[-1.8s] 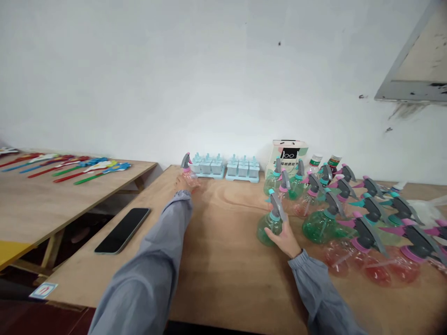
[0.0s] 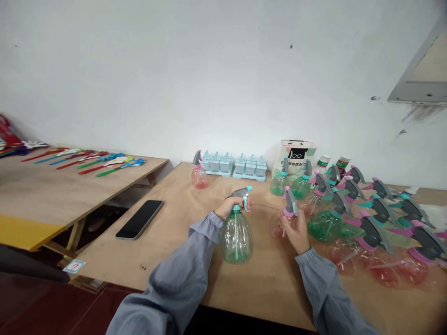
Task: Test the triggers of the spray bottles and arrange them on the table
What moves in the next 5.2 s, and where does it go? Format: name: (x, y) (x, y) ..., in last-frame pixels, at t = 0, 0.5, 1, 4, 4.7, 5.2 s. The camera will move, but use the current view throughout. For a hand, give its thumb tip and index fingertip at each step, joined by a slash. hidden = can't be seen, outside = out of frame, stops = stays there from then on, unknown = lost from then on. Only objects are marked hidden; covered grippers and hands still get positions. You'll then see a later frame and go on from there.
green spray bottle: (237, 232) (240, 233) (238, 232) hidden (187, 186) (187, 186)
pink spray bottle: (286, 220) (286, 220) (285, 220) (277, 222) (238, 230) (231, 236)
right hand: (283, 217)/(286, 212) (283, 217)/(285, 212) (283, 217)/(285, 212) (274, 221)/(275, 212) (243, 234)/(251, 210) (273, 175)/(286, 172)

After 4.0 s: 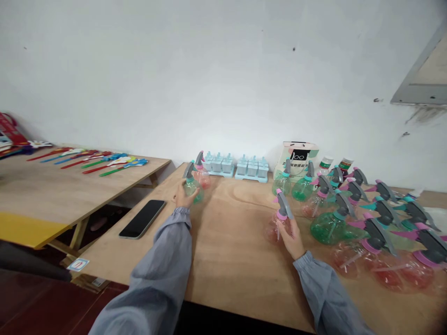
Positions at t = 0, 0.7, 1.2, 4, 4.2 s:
pink spray bottle: (279, 223) (240, 230) (233, 237) (204, 213) (179, 208)
green spray bottle: (282, 181) (282, 181) (281, 182) (286, 224) (286, 224)
right hand: (276, 222)/(277, 213) (246, 234)/(253, 211) (275, 176)/(288, 173) (280, 224)/(289, 211) (279, 224)/(289, 211)

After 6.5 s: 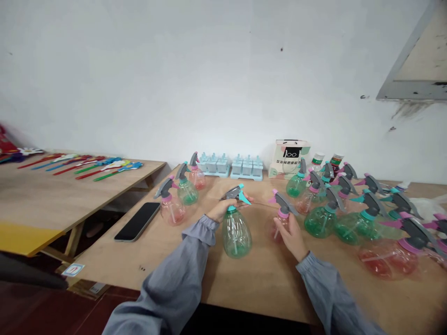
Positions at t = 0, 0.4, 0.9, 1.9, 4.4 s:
green spray bottle: (236, 231) (233, 232) (233, 232) (237, 227) (150, 230)
pink spray bottle: (281, 225) (274, 212) (274, 213) (274, 214) (240, 229)
left hand: (239, 207)/(246, 199) (240, 207)/(245, 204) (242, 207)/(250, 203) (240, 203)/(245, 202) (250, 212)/(256, 200)
right hand: (275, 218)/(278, 213) (266, 212)/(273, 204) stops

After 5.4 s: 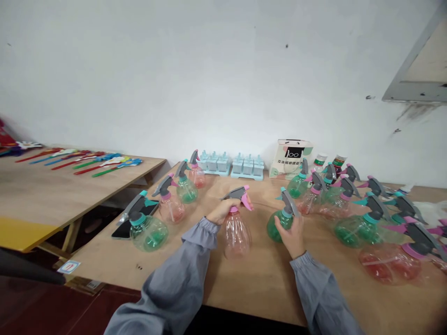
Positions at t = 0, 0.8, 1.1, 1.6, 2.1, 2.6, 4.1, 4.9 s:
pink spray bottle: (236, 232) (236, 228) (236, 225) (218, 205) (215, 203) (215, 171) (217, 166) (217, 166)
green spray bottle: (281, 222) (280, 223) (280, 223) (280, 223) (280, 222) (278, 223) (236, 231) (234, 228)
pink spray bottle: (309, 198) (309, 198) (309, 198) (309, 198) (309, 198) (309, 198) (312, 197) (286, 222)
left hand: (242, 207)/(252, 201) (238, 204)/(245, 200) (237, 201)/(247, 194) (226, 190)/(226, 185) (222, 202)/(212, 192) (224, 176)/(212, 169) (243, 210)/(251, 203) (241, 205)/(246, 204)
right hand: (277, 216)/(285, 208) (277, 217)/(285, 208) (277, 217)/(285, 207) (277, 217)/(284, 209) (277, 217)/(285, 208) (274, 219)/(280, 212) (302, 194)/(316, 192) (281, 218)/(287, 211)

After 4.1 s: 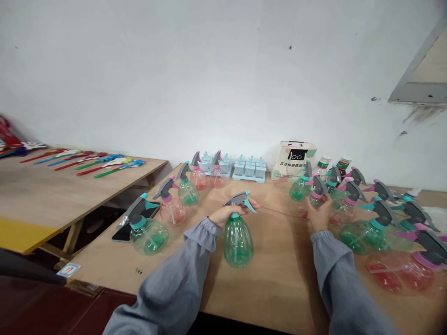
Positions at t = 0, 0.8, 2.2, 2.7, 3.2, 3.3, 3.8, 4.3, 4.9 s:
green spray bottle: (238, 237) (236, 234) (227, 213) (213, 188) stops
pink spray bottle: (315, 201) (289, 227) (288, 228) (288, 226) (288, 227) (286, 227) (247, 231) (242, 232) (241, 233)
green spray bottle: (300, 186) (300, 186) (300, 186) (300, 186) (300, 186) (300, 186) (300, 186) (301, 188) (290, 229)
left hand: (245, 215)/(253, 207) (243, 209)/(248, 208) (231, 192)/(235, 189) (217, 171)/(213, 169) (220, 173)/(200, 164) (227, 182)/(200, 171) (258, 214)/(255, 196) (249, 208)/(258, 199) (248, 208)/(259, 202)
right hand: (305, 197)/(319, 195) (284, 222)/(289, 215) (284, 222)/(289, 215) (284, 223)/(289, 215) (284, 223)/(288, 215) (282, 224)/(288, 215) (274, 216)/(270, 209) (291, 183)/(308, 181) (283, 232)/(294, 218)

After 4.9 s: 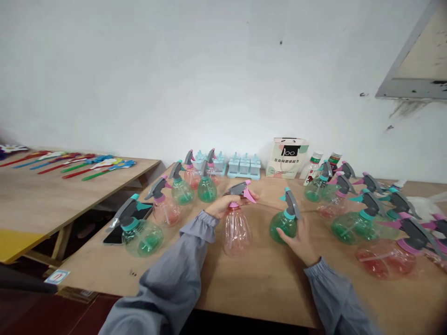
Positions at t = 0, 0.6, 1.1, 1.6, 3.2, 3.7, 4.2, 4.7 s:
pink spray bottle: (236, 229) (234, 232) (236, 229) hidden (200, 209) stops
green spray bottle: (284, 223) (283, 225) (281, 226) (281, 227) (267, 240) (250, 241) (241, 242) (241, 239)
pink spray bottle: (390, 255) (390, 255) (390, 255) (390, 255) (390, 255) (390, 255) (331, 238) (288, 225)
right hand: (278, 226)/(289, 213) (277, 229)/(287, 216) (275, 229)/(285, 216) (275, 230)/(285, 216) (257, 250)/(264, 223) (383, 241)/outside unknown

